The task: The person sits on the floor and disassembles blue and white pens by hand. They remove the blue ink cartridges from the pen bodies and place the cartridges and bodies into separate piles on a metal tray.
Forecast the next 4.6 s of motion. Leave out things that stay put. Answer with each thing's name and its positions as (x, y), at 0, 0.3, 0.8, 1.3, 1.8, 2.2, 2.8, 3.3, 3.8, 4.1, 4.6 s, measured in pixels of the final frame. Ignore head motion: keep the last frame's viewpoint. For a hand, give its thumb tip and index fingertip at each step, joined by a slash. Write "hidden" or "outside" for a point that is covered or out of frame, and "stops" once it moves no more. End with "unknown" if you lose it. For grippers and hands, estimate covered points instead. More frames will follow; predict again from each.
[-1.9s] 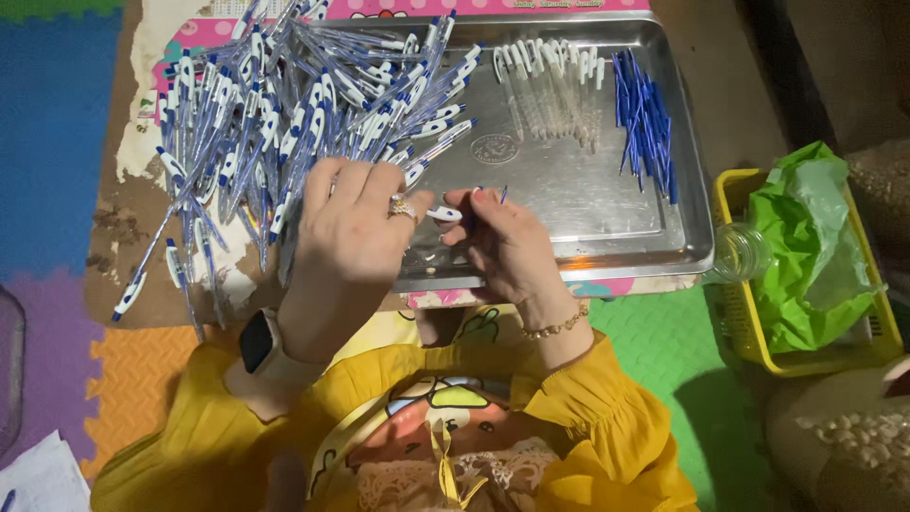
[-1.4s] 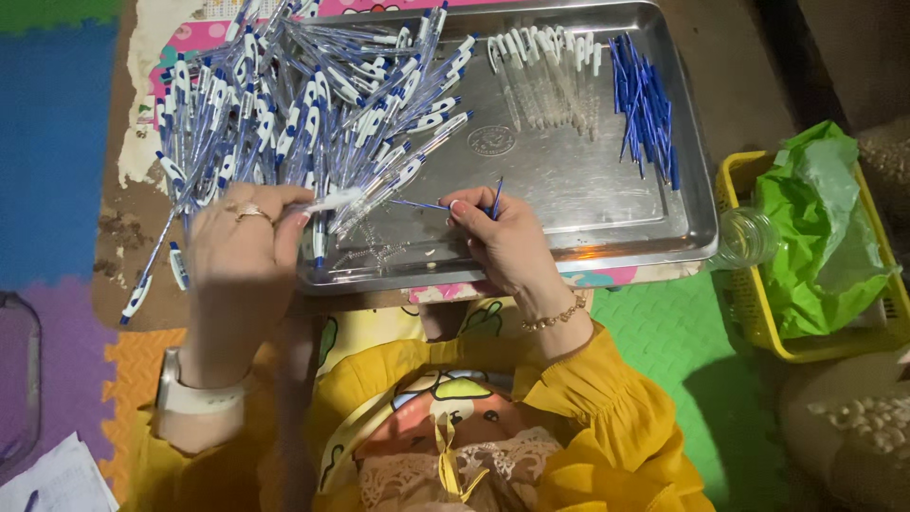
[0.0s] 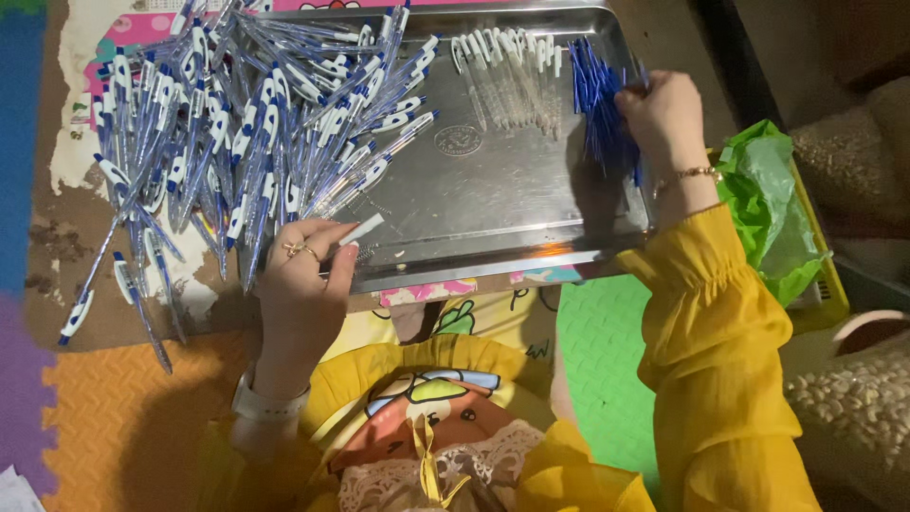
clear pen body with white clip: (348, 238) (368, 223) (542, 123) (549, 76) hidden hidden hidden hidden hidden hidden hidden
clear pen body with white clip: (391, 146) (391, 146) (391, 146) (391, 146) (407, 138) (375, 147) (384, 213) (385, 217) (373, 222) (385, 233) (372, 223)
short thin blue pry tool: (641, 74) hidden hidden hidden hidden (434, 201) (399, 220) (400, 223) (430, 201) (448, 188) (389, 227)
left hand: (345, 247)/(353, 227) (382, 246)/(392, 240) (386, 249)/(375, 211) (354, 225)/(351, 207) (391, 139)/(387, 144) (368, 184)/(371, 154) (388, 252)/(381, 222) (384, 257)/(376, 223) (369, 255)/(368, 226) (370, 253)/(380, 238) (359, 249)/(366, 230)
right hand: (624, 100)/(619, 102) (565, 137)/(561, 122) (525, 137)/(530, 113) (534, 94)/(548, 77) (453, 202)/(439, 190) (441, 206)/(437, 197) (400, 224)/(399, 212) (401, 223)/(399, 219) (408, 210)/(398, 197) (423, 183)/(405, 184) (394, 232)/(389, 215)

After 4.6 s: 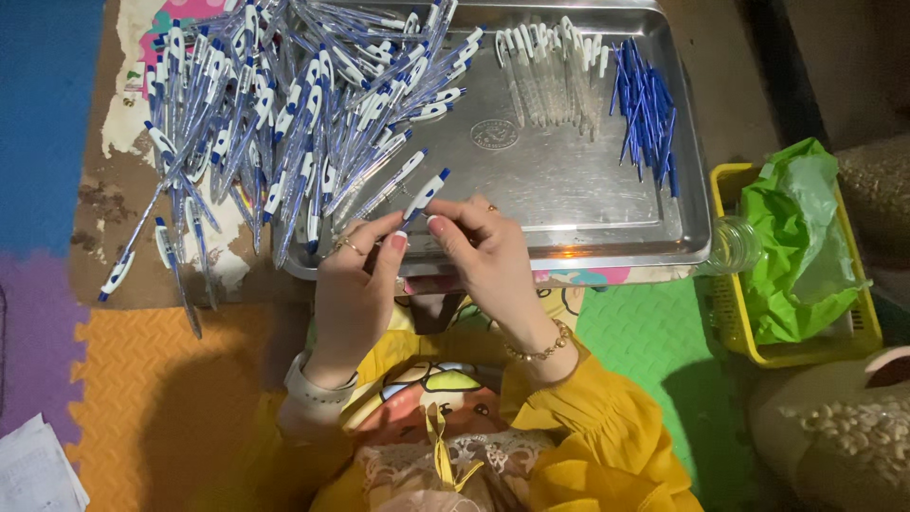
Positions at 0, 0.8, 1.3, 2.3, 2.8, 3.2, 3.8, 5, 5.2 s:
clear pen body with white clip: (411, 210) (417, 214) (415, 210) (418, 213) (420, 229) (427, 232) (381, 224) (339, 205) (341, 196)
blue ink cartridge: hidden hidden hidden hidden hidden hidden (442, 207) (490, 186) (492, 190)
short thin blue pry tool: (425, 216) (425, 224) (424, 230) (470, 208) (493, 197) (501, 194) (575, 175) (551, 184) (549, 189)
left hand: (394, 236)/(402, 217) (406, 242)/(402, 223) (404, 245)/(409, 235) (415, 247)/(411, 228) (397, 249)/(410, 238) (396, 248)/(424, 246) (359, 232)/(364, 222) (332, 175)/(305, 211) (323, 178)/(287, 233)
right hand: (430, 221)/(425, 205) (427, 216)/(420, 204) (425, 233)/(427, 223) (432, 234)/(428, 222) (457, 182)/(438, 185) (470, 184)/(447, 183) (553, 154)/(525, 153) (507, 178)/(513, 197) (502, 181)/(502, 196)

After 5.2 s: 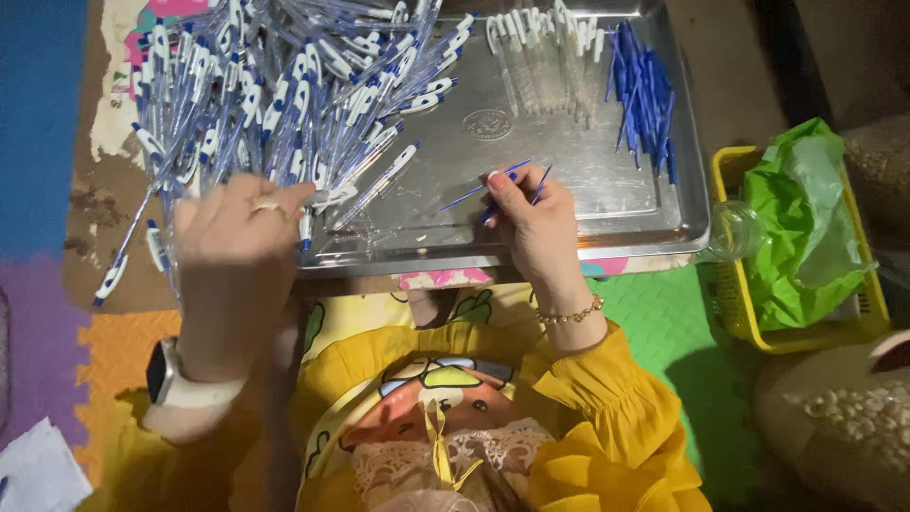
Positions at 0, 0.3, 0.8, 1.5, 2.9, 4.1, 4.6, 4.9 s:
clear pen body with white clip: (324, 198) (384, 225) (439, 201) (540, 68) hidden hidden hidden hidden
clear pen body with white clip: (377, 186) (377, 186) (377, 186) (377, 186) (402, 192) (398, 198) (405, 214) (410, 209)
blue ink cartridge: (483, 185) (628, 115) hidden hidden hidden hidden hidden hidden
short thin blue pry tool: (542, 182) hidden hidden hidden (411, 198) (409, 209) (450, 174) (473, 154)
left hand: (309, 179)/(273, 237) (360, 241)/(374, 218) (458, 226)/(460, 215) (339, 208)/(344, 201) (391, 233)/(396, 210) (390, 239)/(385, 211) (385, 238)/(392, 211) (375, 238)/(394, 217)
right hand: (494, 175)/(494, 191) (599, 134)/(596, 148) (527, 184)/(523, 179) (527, 83)/(535, 103) (414, 202)/(411, 191) (412, 210)/(410, 200) (428, 171)/(411, 162) (456, 149)/(426, 153)

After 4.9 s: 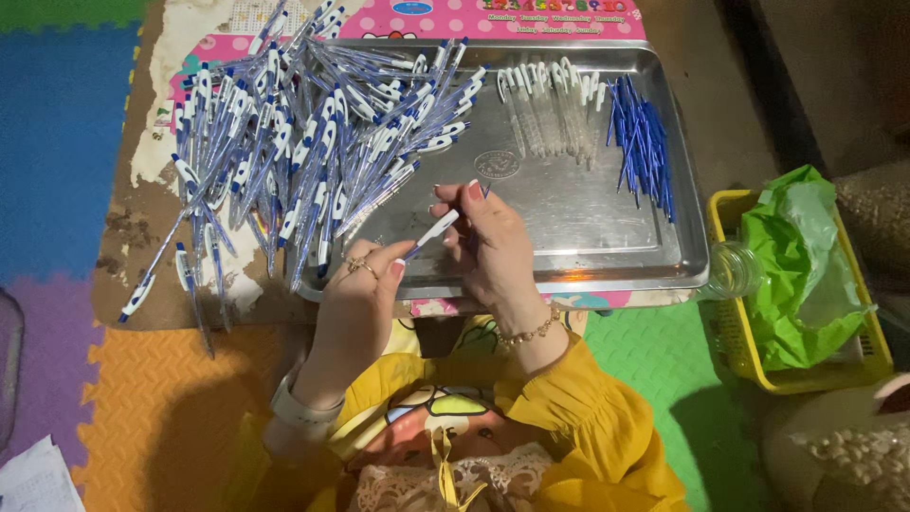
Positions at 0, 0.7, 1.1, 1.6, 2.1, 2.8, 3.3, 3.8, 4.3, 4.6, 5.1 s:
clear pen body with white clip: (427, 238) (416, 230) (406, 227) (410, 234) (354, 233) (371, 228) (410, 233) (391, 232) (458, 216) (569, 120) hidden
blue ink cartridge: hidden hidden hidden hidden (414, 231) (401, 235) (446, 206) (674, 147) hidden hidden hidden
short thin blue pry tool: (486, 189) (489, 196) (481, 224) (479, 212) (477, 214) (466, 219) (474, 210) (483, 231) (491, 252) (488, 241) (483, 224)
left hand: (392, 263)/(410, 244) (404, 228)/(387, 231) (403, 222)/(390, 220) (393, 239)/(397, 219) (344, 228)/(341, 220) (365, 254)/(353, 242) (398, 245)/(394, 246) (378, 248)/(373, 223) (478, 233)/(470, 196) (407, 257)/(395, 220) (353, 199)/(354, 185)
right hand: (471, 184)/(442, 188) (475, 194)/(446, 201) (440, 226)/(433, 222) (452, 208)/(431, 215) (446, 215)/(444, 228) (441, 222)/(439, 229) (448, 202)/(432, 201) (667, 148)/(673, 158) (465, 251)/(465, 253) (560, 140)/(568, 141) (494, 198)/(494, 215)

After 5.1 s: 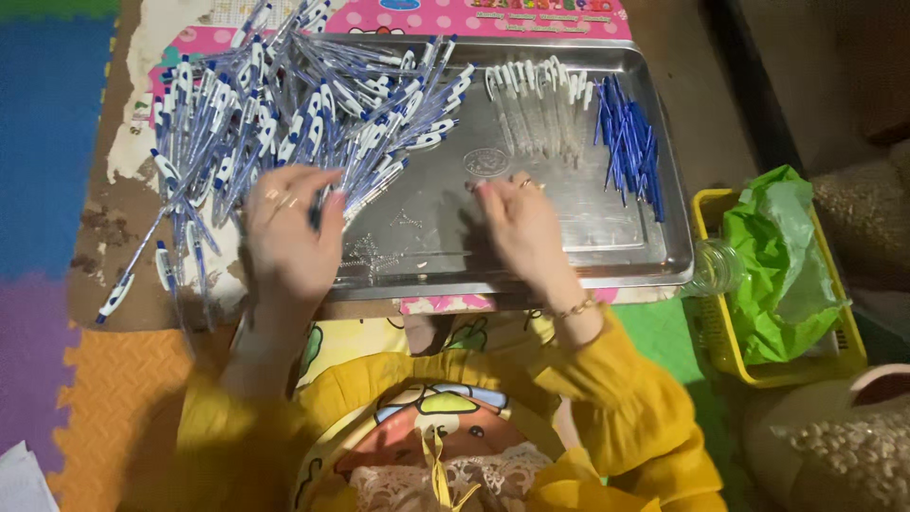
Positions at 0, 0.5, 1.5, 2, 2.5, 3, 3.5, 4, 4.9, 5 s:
clear pen body with white clip: hidden (365, 188) (421, 234) (421, 242) (417, 229) (423, 238) (404, 220) (362, 212) (330, 223) (327, 221)
blue ink cartridge: hidden hidden hidden hidden hidden hidden hidden (439, 204) (446, 232) (460, 227)
short thin blue pry tool: (471, 222) (466, 206) (435, 235) (434, 246) (427, 238) (503, 199) (502, 198) (514, 201) (517, 202) (522, 202)
left hand: (339, 197)/(339, 182) (348, 211)/(336, 206) (395, 275)/(412, 256) (391, 277)/(407, 252) (399, 276)/(408, 246) (385, 262)/(407, 248) (383, 215)/(374, 209) (309, 210)/(333, 208) (320, 211)/(298, 243) (330, 211)/(303, 225)
right hand: (481, 196)/(482, 213) (470, 212)/(470, 207) (440, 242)/(438, 227) (437, 252)/(434, 238) (430, 243)/(427, 234) (473, 190)/(452, 180) (479, 187)/(441, 202) (469, 201)/(475, 208) (464, 208)/(467, 212) (470, 203)/(470, 203)

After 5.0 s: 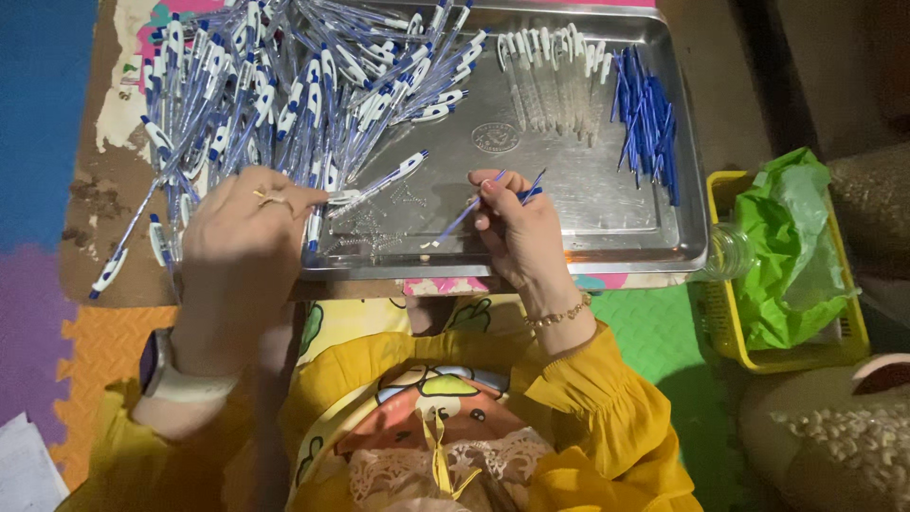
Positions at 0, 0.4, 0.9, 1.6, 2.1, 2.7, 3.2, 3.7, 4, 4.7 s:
clear pen body with white clip: (330, 199) (348, 226) (438, 219) (445, 215) (572, 91) hidden hidden hidden hidden hidden
clear pen body with white clip: (380, 183) (380, 183) (380, 183) (380, 183) (380, 183) (385, 185) (393, 182) (400, 199) (399, 203) (408, 216)
blue ink cartridge: (469, 208) (662, 118) (645, 118) hidden hidden hidden hidden hidden hidden hidden
short thin blue pry tool: (536, 182) hidden hidden hidden hidden (461, 181) (419, 198) (415, 205) (418, 206) (474, 178)
left hand: (333, 188)/(304, 202) (308, 235)/(320, 224) (403, 237)/(415, 216) (408, 229)/(424, 208) (422, 258)/(435, 235) (389, 176)/(376, 186) (381, 210)/(394, 187) (386, 222)/(397, 197) (388, 222)/(400, 190) (393, 229)/(410, 203)
right hand: (481, 183)/(480, 182) (656, 119)/(656, 133) (651, 129)/(647, 121) (589, 187)/(589, 182) (552, 108)/(554, 122) (473, 192)/(455, 178) (423, 204)/(423, 196) (422, 212)/(419, 203) (424, 212)/(419, 203) (451, 181)/(439, 172)

